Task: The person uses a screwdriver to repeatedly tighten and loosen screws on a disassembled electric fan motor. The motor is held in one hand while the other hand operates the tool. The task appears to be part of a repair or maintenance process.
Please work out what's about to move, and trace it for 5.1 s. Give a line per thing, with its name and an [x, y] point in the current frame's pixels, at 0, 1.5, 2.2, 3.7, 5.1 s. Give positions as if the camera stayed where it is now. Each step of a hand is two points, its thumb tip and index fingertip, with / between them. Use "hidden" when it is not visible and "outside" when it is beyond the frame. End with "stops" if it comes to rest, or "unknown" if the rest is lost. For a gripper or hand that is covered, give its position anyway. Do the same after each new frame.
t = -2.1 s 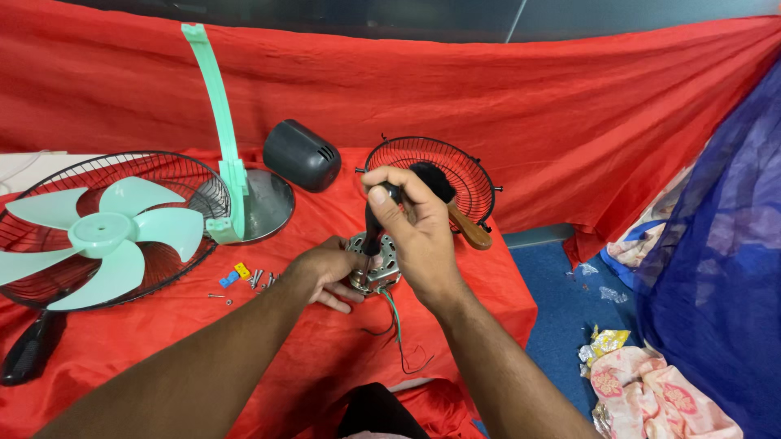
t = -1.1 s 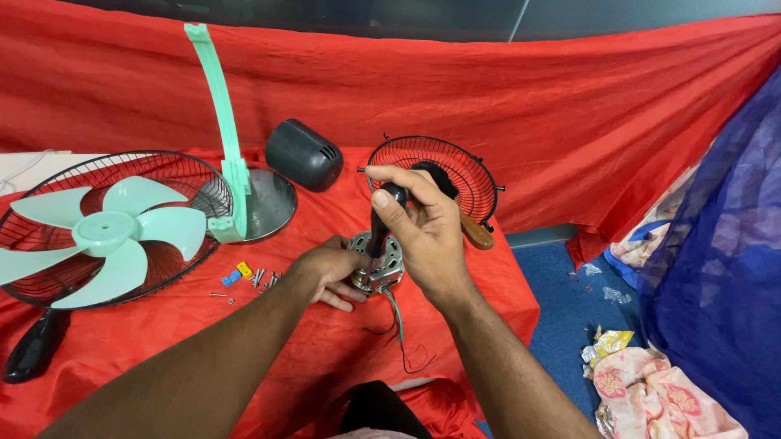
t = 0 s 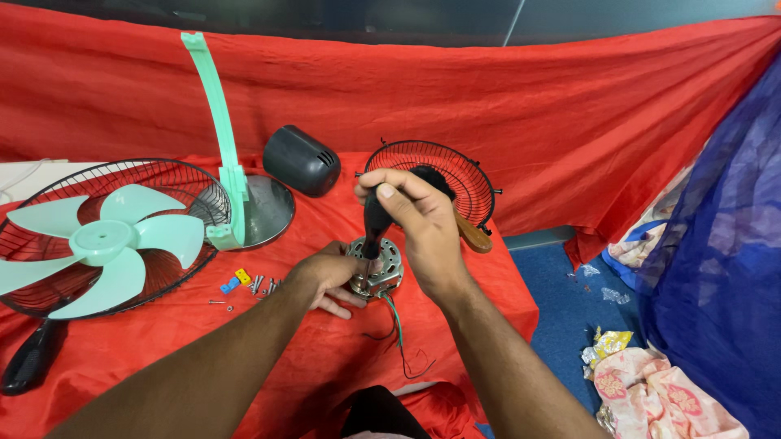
black-handled screwdriver: [375, 226] [373, 237] [386, 238] [372, 230] [383, 233]
metal fan motor with wires: [375, 268] [361, 278] [357, 273] stops
left hand: [384, 262]/[374, 265] [365, 269]/[345, 267] [368, 307]/[335, 252] [382, 299]/[355, 259] [381, 297]/[350, 251]
right hand: [385, 189]/[367, 183] [354, 218]/[348, 196] [371, 225]/[365, 203] [375, 213]/[352, 202] [384, 212]/[367, 189]

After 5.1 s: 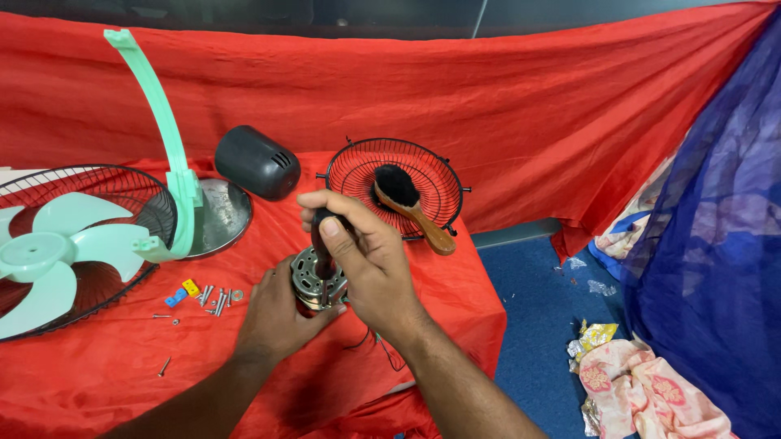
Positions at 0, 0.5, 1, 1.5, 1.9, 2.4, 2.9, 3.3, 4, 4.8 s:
black-handled screwdriver: [323, 246] [319, 249] [317, 247] [295, 260] [330, 251] [318, 252] [301, 257] [318, 246] [319, 236] [332, 243]
left hand: [342, 308]/[309, 259] [341, 308]/[305, 259] [342, 314]/[306, 274] [332, 315]/[304, 269] [327, 313]/[304, 257] [333, 315]/[303, 254] [336, 318]/[309, 265] [334, 312]/[304, 262] stops
right hand: [323, 224]/[305, 199] [303, 240]/[293, 201] [287, 246]/[294, 216] [287, 250]/[264, 237] [315, 243]/[312, 211] [297, 254]/[293, 222] [299, 245]/[277, 225] [293, 246]/[297, 209] [300, 234]/[300, 190] [315, 229]/[317, 193]

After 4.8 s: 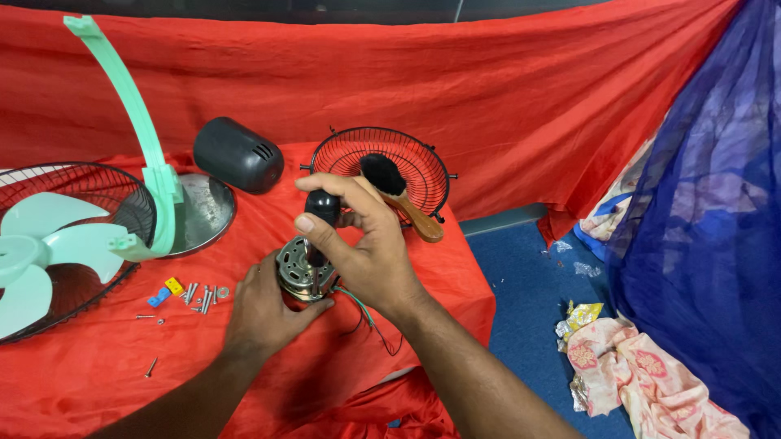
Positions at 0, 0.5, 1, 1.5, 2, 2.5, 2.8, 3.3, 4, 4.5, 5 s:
black-handled screwdriver: [318, 234] [313, 233] [314, 230] [305, 229] [301, 226] [300, 236] [309, 234] [293, 241] [299, 238] [300, 239] [307, 242]
right hand: [300, 221]/[300, 184] [313, 215]/[295, 175] [296, 213]/[294, 169] [280, 223]/[280, 190] [282, 221]/[269, 190] [297, 213]/[268, 187] [278, 233]/[281, 202] [288, 224]/[262, 194] [270, 237]/[268, 211] [297, 215]/[274, 195] [292, 216]/[279, 198]

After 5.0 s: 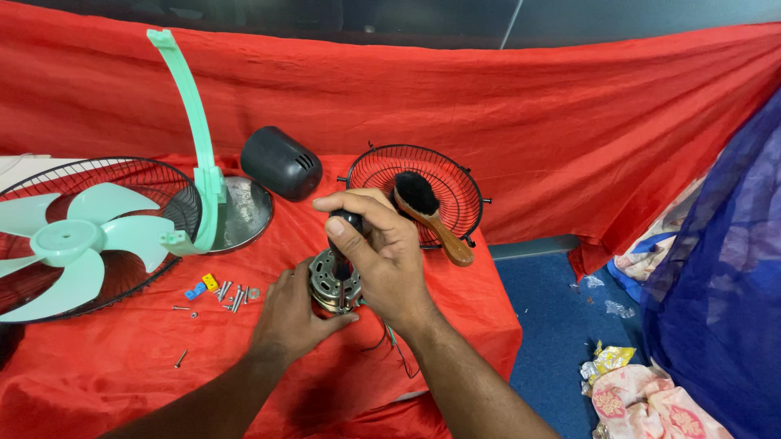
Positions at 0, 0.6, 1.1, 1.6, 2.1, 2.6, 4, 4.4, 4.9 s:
right hand: [332, 225]/[321, 207] [328, 228]/[326, 196] [340, 221]/[336, 189] [333, 221]/[331, 192] [332, 220]/[332, 197] [339, 216]/[333, 191] [331, 217]/[332, 191] [351, 212]/[344, 179] [324, 226]/[329, 198]

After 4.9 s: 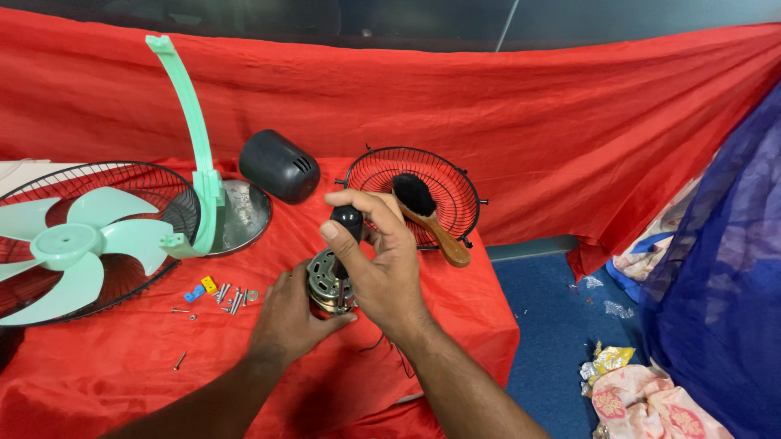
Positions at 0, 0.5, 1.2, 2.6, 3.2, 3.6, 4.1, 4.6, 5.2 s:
right hand: [325, 230]/[330, 202] [334, 225]/[324, 197] [345, 219]/[332, 192] [349, 220]/[342, 202] [362, 209]/[338, 196] [349, 222]/[339, 196] [348, 229]/[344, 211] [365, 214]/[342, 202] [373, 208]/[339, 201]

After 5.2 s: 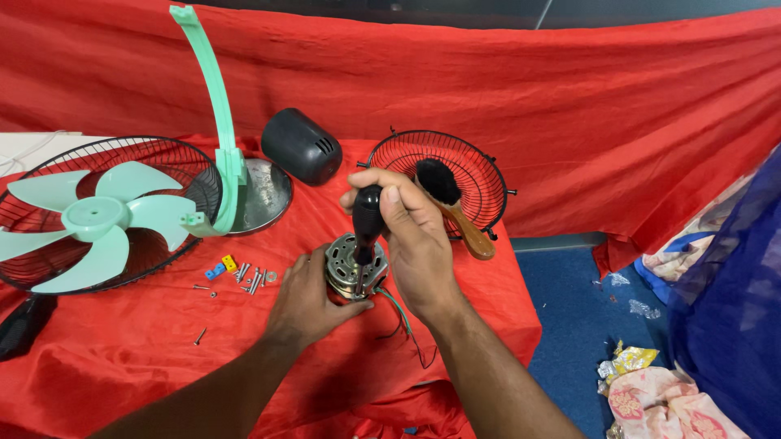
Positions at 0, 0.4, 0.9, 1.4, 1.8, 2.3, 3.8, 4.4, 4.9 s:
metal fan motor with wires: [355, 268] [355, 268] [354, 268] [356, 258] [358, 255] [356, 258] [356, 257] [356, 254] [353, 250]
left hand: [369, 306]/[337, 245] [370, 306]/[338, 246] [368, 306]/[336, 246] [369, 293]/[332, 245] [371, 289]/[333, 249] [370, 295]/[338, 246] [367, 298]/[338, 242] [363, 292]/[334, 233] [365, 291]/[332, 232]
right hand: [392, 188]/[357, 180] [374, 201]/[362, 182] [366, 211]/[358, 196] [374, 184]/[342, 169] [355, 201]/[349, 175] [366, 211]/[356, 194] [365, 219]/[369, 196] [363, 217]/[368, 194] [377, 214]/[367, 181]

